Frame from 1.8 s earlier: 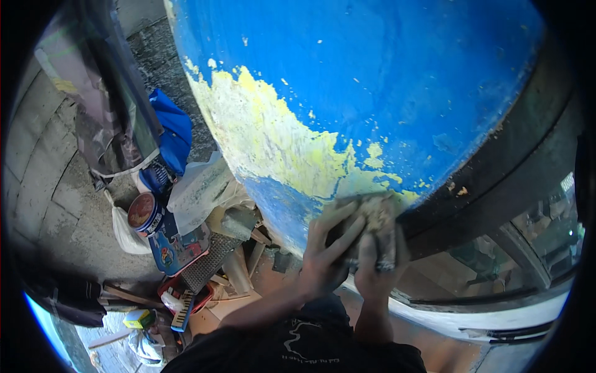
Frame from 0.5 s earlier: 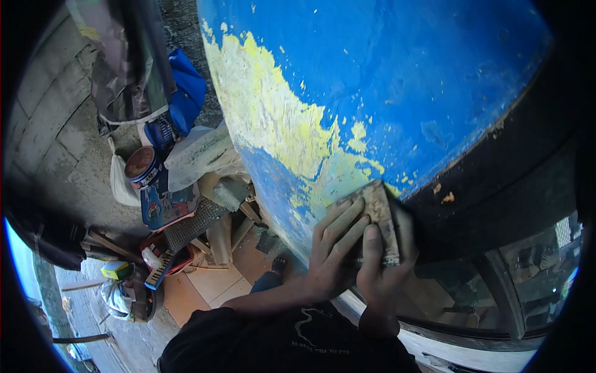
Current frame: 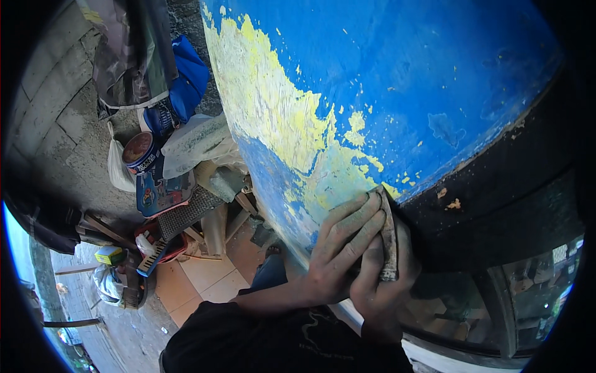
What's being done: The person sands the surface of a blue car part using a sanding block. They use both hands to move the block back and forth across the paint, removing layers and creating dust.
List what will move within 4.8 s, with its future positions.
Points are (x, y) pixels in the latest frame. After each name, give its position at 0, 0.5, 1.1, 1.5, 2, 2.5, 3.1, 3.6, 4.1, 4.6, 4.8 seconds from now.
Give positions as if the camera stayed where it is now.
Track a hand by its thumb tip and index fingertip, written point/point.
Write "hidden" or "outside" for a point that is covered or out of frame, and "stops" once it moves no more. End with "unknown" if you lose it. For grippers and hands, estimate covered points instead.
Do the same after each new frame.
flat rectangular metal scraper: (371, 238) (370, 254) (368, 225) (372, 237) (371, 241) (380, 238) (379, 234) (370, 229) (367, 234) (364, 239) (365, 242)
left hand: (376, 242)/(378, 207) (369, 259)/(379, 227) (373, 243)/(382, 200) (371, 248)/(383, 208) (369, 249)/(384, 209) (379, 249)/(396, 212) (379, 247)/(394, 210) (366, 247)/(382, 207) (361, 251)/(380, 207) (365, 247)/(378, 211) (365, 244)/(376, 206)
right hand: (375, 237)/(381, 205) (359, 240)/(376, 213) (369, 236)/(381, 193) (368, 240)/(386, 193) (364, 248)/(380, 204) (367, 246)/(390, 208) (369, 242)/(389, 200) (361, 237)/(375, 197) (352, 240)/(377, 198) (342, 245)/(368, 203) (344, 248)/(371, 205)

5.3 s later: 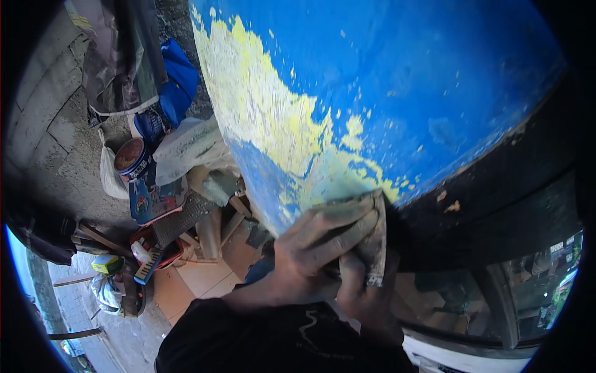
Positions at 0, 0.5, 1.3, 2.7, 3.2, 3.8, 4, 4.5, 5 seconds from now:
flat rectangular metal scraper: (359, 240) (352, 234) (351, 234) (352, 222) (348, 228) (340, 223) (345, 229) (347, 223) (343, 224)
left hand: (361, 241)/(375, 205) (357, 241)/(368, 202) (355, 241)/(365, 203) (353, 237)/(362, 192) (349, 234)/(356, 195) (341, 231)/(351, 195) (344, 240)/(355, 201) (350, 236)/(361, 199) (346, 234)/(356, 196)
right hand: (343, 247)/(362, 203) (333, 247)/(354, 202) (333, 244)/(356, 199) (334, 236)/(343, 215) (325, 235)/(335, 204) (317, 235)/(342, 183) (325, 239)/(338, 201) (330, 231)/(352, 187) (320, 231)/(327, 214)

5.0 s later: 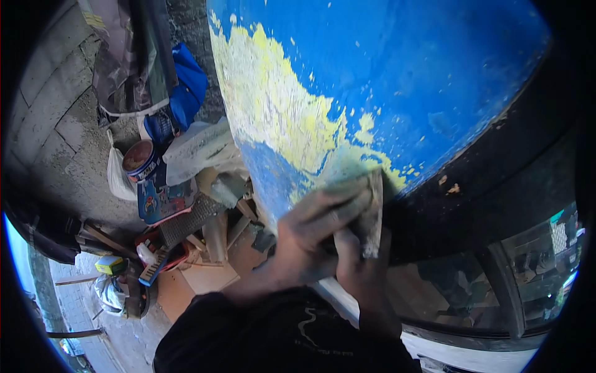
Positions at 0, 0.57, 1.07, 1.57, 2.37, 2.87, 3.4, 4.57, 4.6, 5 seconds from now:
flat rectangular metal scraper: (356, 215) (342, 232) (309, 211) (284, 202) (315, 158) (310, 167) (319, 182) (331, 169) (326, 167) (343, 148)
left hand: (358, 225)/(368, 188) (343, 256)/(356, 225) (312, 220)/(318, 192) (265, 220)/(255, 141) (310, 151)/(287, 107) (308, 159)/(293, 122) (306, 161)/(300, 131) (302, 132)/(297, 127) (302, 135)/(296, 131) (309, 126)/(311, 115)
right hand: (335, 222)/(341, 207) (339, 248)/(346, 220) (343, 268)/(360, 217) (303, 215)/(309, 206) (328, 182)/(325, 172) (326, 179)/(319, 172) (310, 204)/(309, 178) (324, 206)/(336, 192) (322, 203)/(332, 190) (335, 175)/(339, 166)

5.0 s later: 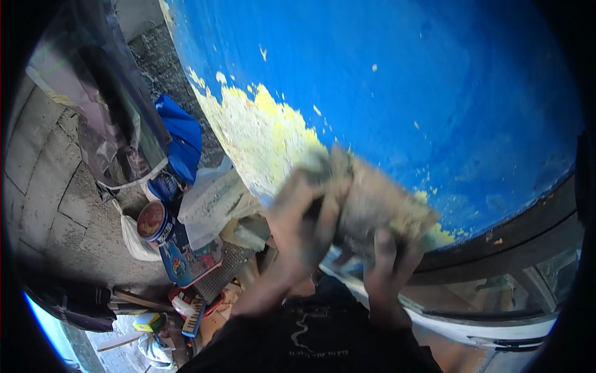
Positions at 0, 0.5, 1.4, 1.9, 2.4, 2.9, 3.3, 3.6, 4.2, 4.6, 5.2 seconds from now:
flat rectangular metal scraper: (378, 205) (370, 210) (372, 220) (372, 222) (375, 225) (378, 220) (399, 187) (386, 195) (386, 223) (395, 235) (403, 213)
left hand: (338, 191)/(339, 181) (334, 192)/(334, 179) (337, 192)/(339, 187) (334, 193)/(334, 188) (337, 185)/(336, 181) (336, 181)/(339, 174) (347, 180)/(353, 166) (338, 170)/(344, 158) (345, 185)/(346, 180) (354, 206)/(358, 200) (364, 199)/(365, 195)
right hand: (375, 234)/(374, 218) (369, 234)/(370, 225) (378, 232)/(380, 223) (368, 238)/(377, 219) (372, 238)/(379, 221) (376, 230)/(384, 209) (395, 227)/(388, 214) (385, 230)/(383, 216) (386, 225)/(381, 218) (388, 246)/(392, 231) (404, 235)/(396, 230)

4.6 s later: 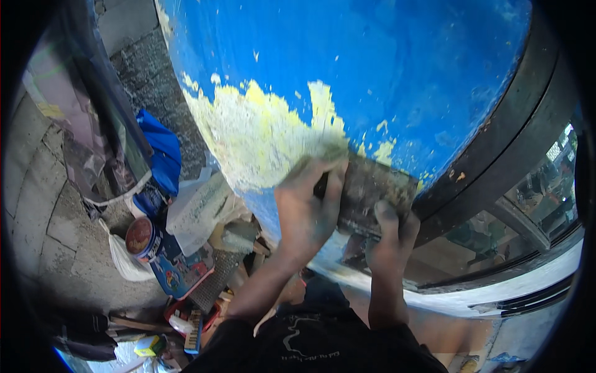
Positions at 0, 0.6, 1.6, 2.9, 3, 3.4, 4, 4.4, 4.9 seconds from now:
flat rectangular metal scraper: (374, 196) (377, 175) (350, 174) (347, 183) (346, 160) (352, 158) (351, 179) (355, 168) (356, 173)
left hand: (334, 174)/(337, 167) (342, 167)/(342, 163) (317, 159)/(317, 154) (331, 177)/(333, 149) (329, 165)/(332, 138) (332, 161)/(337, 135) (341, 182)/(344, 153) (341, 174)/(343, 148) (345, 173)/(347, 149)
right hand: (370, 208)/(372, 197) (382, 194)/(375, 193) (358, 189)/(353, 187) (358, 185)/(353, 183) (360, 172)/(354, 171) (358, 176)/(355, 167) (362, 185)/(359, 184) (365, 177)/(359, 177) (369, 175)/(365, 170)

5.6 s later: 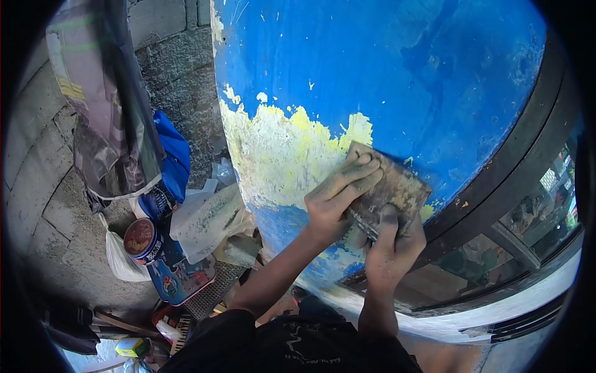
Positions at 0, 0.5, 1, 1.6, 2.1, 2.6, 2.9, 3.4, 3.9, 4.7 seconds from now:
flat rectangular metal scraper: (386, 190) (389, 180) (385, 133) (390, 154) (392, 90) (391, 182) (389, 200) (380, 194) (361, 192) (349, 147)
left hand: (371, 185)/(378, 164) (366, 170)/(381, 152) (364, 153)/(370, 131) (368, 147)/(379, 127) (360, 117)/(376, 97) (368, 163)/(382, 146) (374, 185)/(379, 166) (364, 181)/(367, 161) (342, 198)/(349, 165) (339, 175)/(328, 141)
right hand: (394, 195)/(388, 187) (396, 187)/(392, 174) (388, 160)/(386, 146) (398, 159)/(397, 140) (393, 125)/(391, 109) (398, 176)/(397, 163) (389, 189)/(392, 170) (376, 203)/(380, 188) (367, 197)/(361, 182) (353, 162)/(352, 149)

